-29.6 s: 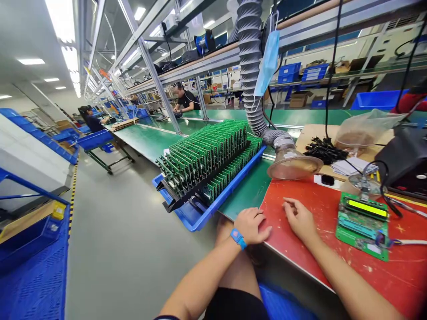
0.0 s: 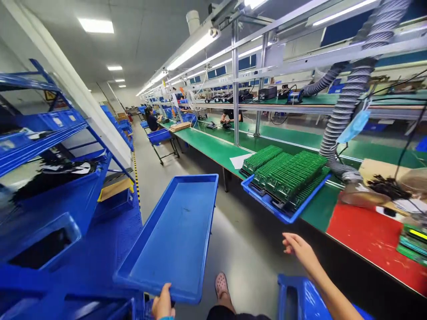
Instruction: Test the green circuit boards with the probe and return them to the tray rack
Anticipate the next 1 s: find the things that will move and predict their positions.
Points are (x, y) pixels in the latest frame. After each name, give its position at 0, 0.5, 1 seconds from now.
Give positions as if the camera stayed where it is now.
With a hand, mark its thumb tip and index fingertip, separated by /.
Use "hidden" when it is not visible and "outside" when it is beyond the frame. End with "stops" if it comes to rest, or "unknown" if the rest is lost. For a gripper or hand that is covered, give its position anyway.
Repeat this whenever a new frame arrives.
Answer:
empty blue plastic tray: (176, 231) (208, 156) (225, 146)
blue tray with racks of green circuit boards: (288, 182) (273, 171) (277, 164)
left hand: (169, 279)/(166, 287) (200, 172)/(199, 175) (235, 167)/(234, 170)
right hand: (282, 237)/(281, 237) (287, 204)/(287, 211) (289, 195)/(284, 199)

